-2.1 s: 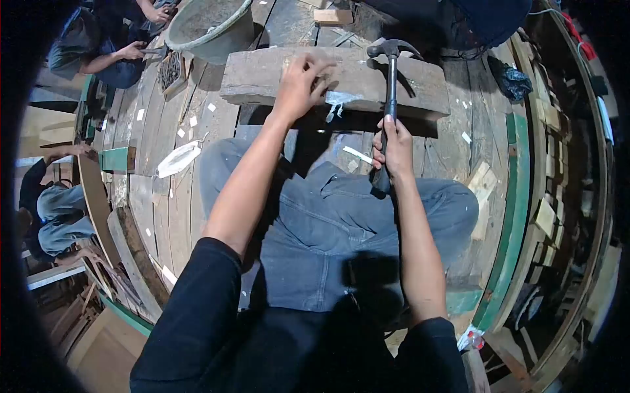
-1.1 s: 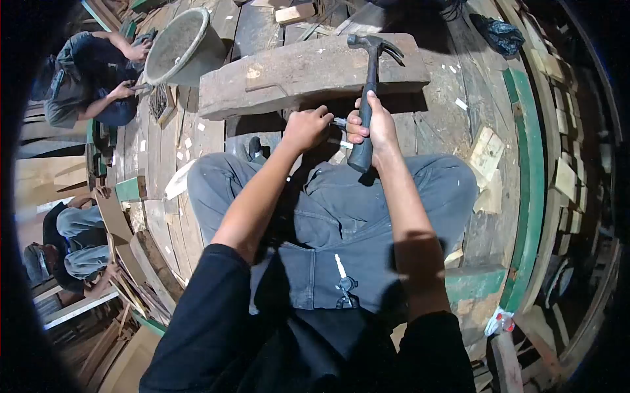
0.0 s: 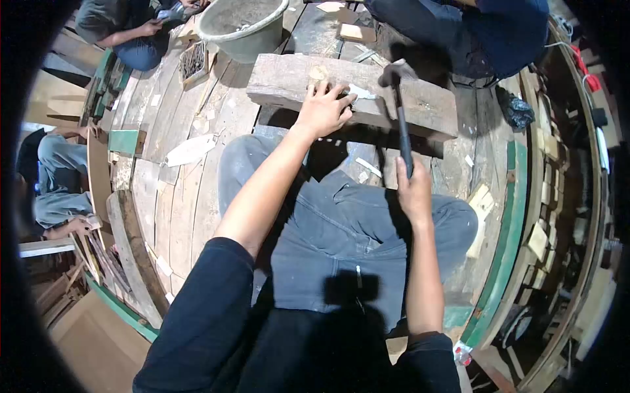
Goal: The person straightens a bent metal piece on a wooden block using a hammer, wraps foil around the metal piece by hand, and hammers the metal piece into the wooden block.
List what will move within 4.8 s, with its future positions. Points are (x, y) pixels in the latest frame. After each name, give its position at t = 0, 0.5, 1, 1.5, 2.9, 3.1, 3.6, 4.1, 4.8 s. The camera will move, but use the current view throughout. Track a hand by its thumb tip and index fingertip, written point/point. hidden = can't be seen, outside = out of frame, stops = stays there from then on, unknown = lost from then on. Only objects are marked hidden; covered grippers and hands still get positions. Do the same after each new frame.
black claw hammer: (402, 123) (392, 123) (400, 116) (390, 119) (413, 142) stops
crumpled silvery-blue foil piece: (359, 92) (354, 93) (353, 94) (355, 94) (365, 92) (372, 94) (388, 145) stops
left hand: (349, 110)/(354, 94) (347, 107)/(345, 93) (344, 109)/(345, 93) (345, 112)/(345, 93) (347, 109)/(356, 99) (370, 94)/(371, 88) (374, 137)/(379, 134) (376, 144)/(372, 131) (379, 151)/(375, 125)
right hand: (400, 158)/(403, 159) (392, 158)/(398, 162) (397, 154)/(402, 158) (385, 159)/(392, 157) (401, 155)/(407, 158) (407, 151)/(420, 141) (397, 154)/(409, 140) (386, 156)/(402, 138) (386, 155)/(398, 141)

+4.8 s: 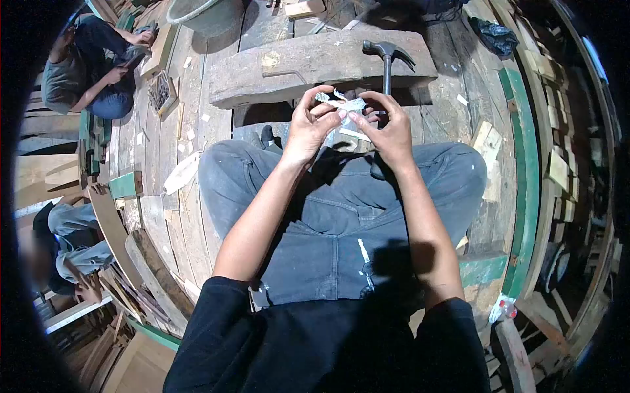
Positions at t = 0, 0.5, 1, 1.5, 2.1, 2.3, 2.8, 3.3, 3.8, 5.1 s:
left hand: (343, 114)/(332, 89) (343, 112)/(325, 83) (343, 112)/(340, 95) (344, 116)/(340, 107) (343, 117)/(338, 103) (346, 118)/(342, 108) (340, 110)/(339, 100) (345, 117)/(345, 108) stops
right hand: (353, 116)/(361, 97) (358, 116)/(359, 106) (358, 113)/(357, 109) (356, 119)/(355, 96) (354, 120)/(354, 110) (355, 118)/(356, 114) (351, 117)/(351, 111) (355, 116)/(355, 114) (357, 112)/(359, 108) (360, 112)/(365, 100)

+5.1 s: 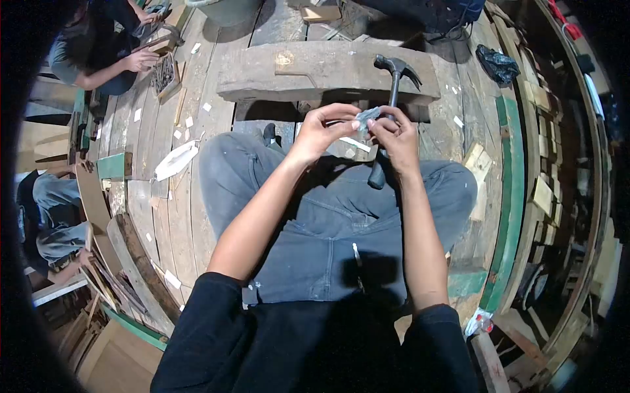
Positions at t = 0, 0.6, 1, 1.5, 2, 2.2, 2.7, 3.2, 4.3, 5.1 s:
black claw hammer: (391, 107) (391, 107) (387, 109) (382, 95) (374, 85) (372, 101) (373, 85) (362, 95) (354, 98) (363, 100)
crumpled silvery-blue foil piece: (367, 117) (345, 70) (344, 69) (342, 69) stops
left hand: (357, 126)/(359, 115) (324, 94)/(333, 70) (325, 94)/(336, 71) (323, 97)/(335, 72) (323, 102)/(335, 72) (322, 100)/(334, 71) (326, 97)/(337, 71) (326, 99)/(336, 74) (330, 100)/(334, 76) (324, 92)/(332, 70)
right hand: (370, 123)/(375, 112) (357, 69)/(361, 61) (375, 120)/(395, 113) (392, 129)/(396, 95) (385, 130)/(384, 90) (380, 142)/(379, 104) (380, 115)/(388, 86) (371, 123)/(374, 95) (365, 125)/(365, 96) (372, 135)/(376, 106)

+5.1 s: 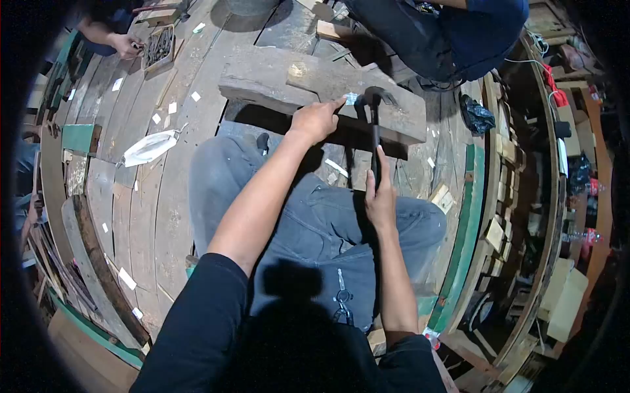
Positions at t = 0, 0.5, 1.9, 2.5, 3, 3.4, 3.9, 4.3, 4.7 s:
black claw hammer: (376, 140) (385, 143) (393, 160) stops
crumpled silvery-blue foil piece: (351, 99) (353, 99) (374, 152) (370, 155) (366, 159) (369, 158) (368, 157) (368, 159) (337, 94)
left hand: (333, 118)/(344, 98) (334, 118)/(343, 98) (368, 157)/(367, 152) (365, 158)/(367, 149) (363, 161)/(366, 150) (370, 161)/(370, 151) (371, 162)/(370, 151) (371, 163)/(372, 154) (336, 103)/(344, 91)
right hand: (373, 172)/(384, 146) (378, 169)/(393, 147) (378, 166)/(390, 151) (371, 166)/(382, 152) (368, 167)/(376, 156) (369, 165)/(373, 156) (369, 165)/(368, 157) (369, 166)/(368, 157) (383, 158)/(391, 152)

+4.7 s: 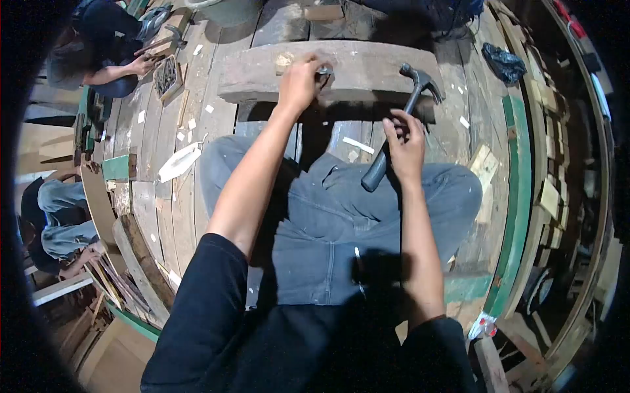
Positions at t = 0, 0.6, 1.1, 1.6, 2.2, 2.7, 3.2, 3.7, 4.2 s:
black claw hammer: (403, 119) (409, 122) (346, 94) (352, 85) (352, 104) (341, 105) (334, 103) (393, 104) (399, 106)
crumpled silvery-blue foil piece: (324, 70) (324, 74) (324, 74) (324, 74) (324, 74) (324, 74) (326, 75) (327, 76) (344, 93)
left hand: (323, 78)/(327, 65) (289, 50)/(289, 37) (231, 63)/(234, 55) (236, 66)/(240, 57) (245, 64)/(249, 56) (250, 64)/(255, 57) (250, 67)/(255, 60) (322, 87)/(321, 66) (344, 101)/(349, 80)
right hand: (385, 122)/(394, 114) (402, 133)/(406, 119) (353, 134)/(351, 97) (357, 129)/(357, 88) (363, 146)/(359, 107) (353, 147)/(348, 108) (347, 147)/(341, 104) (380, 122)/(400, 99) (382, 117)/(401, 99)

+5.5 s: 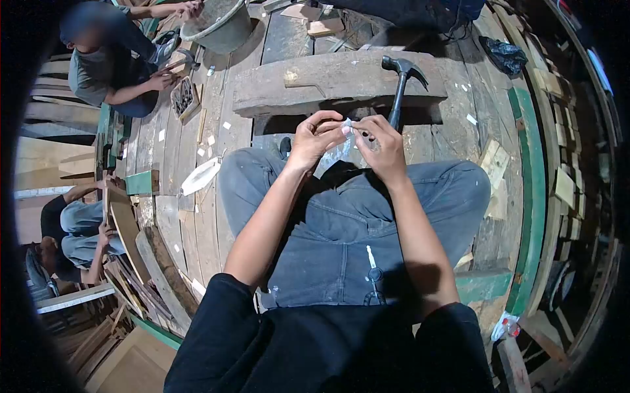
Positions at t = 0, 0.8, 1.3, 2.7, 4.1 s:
left hand: (344, 128)/(341, 118) (348, 129)/(347, 122) (348, 131)/(349, 124) (346, 126)/(348, 125) (354, 133)/(354, 132)

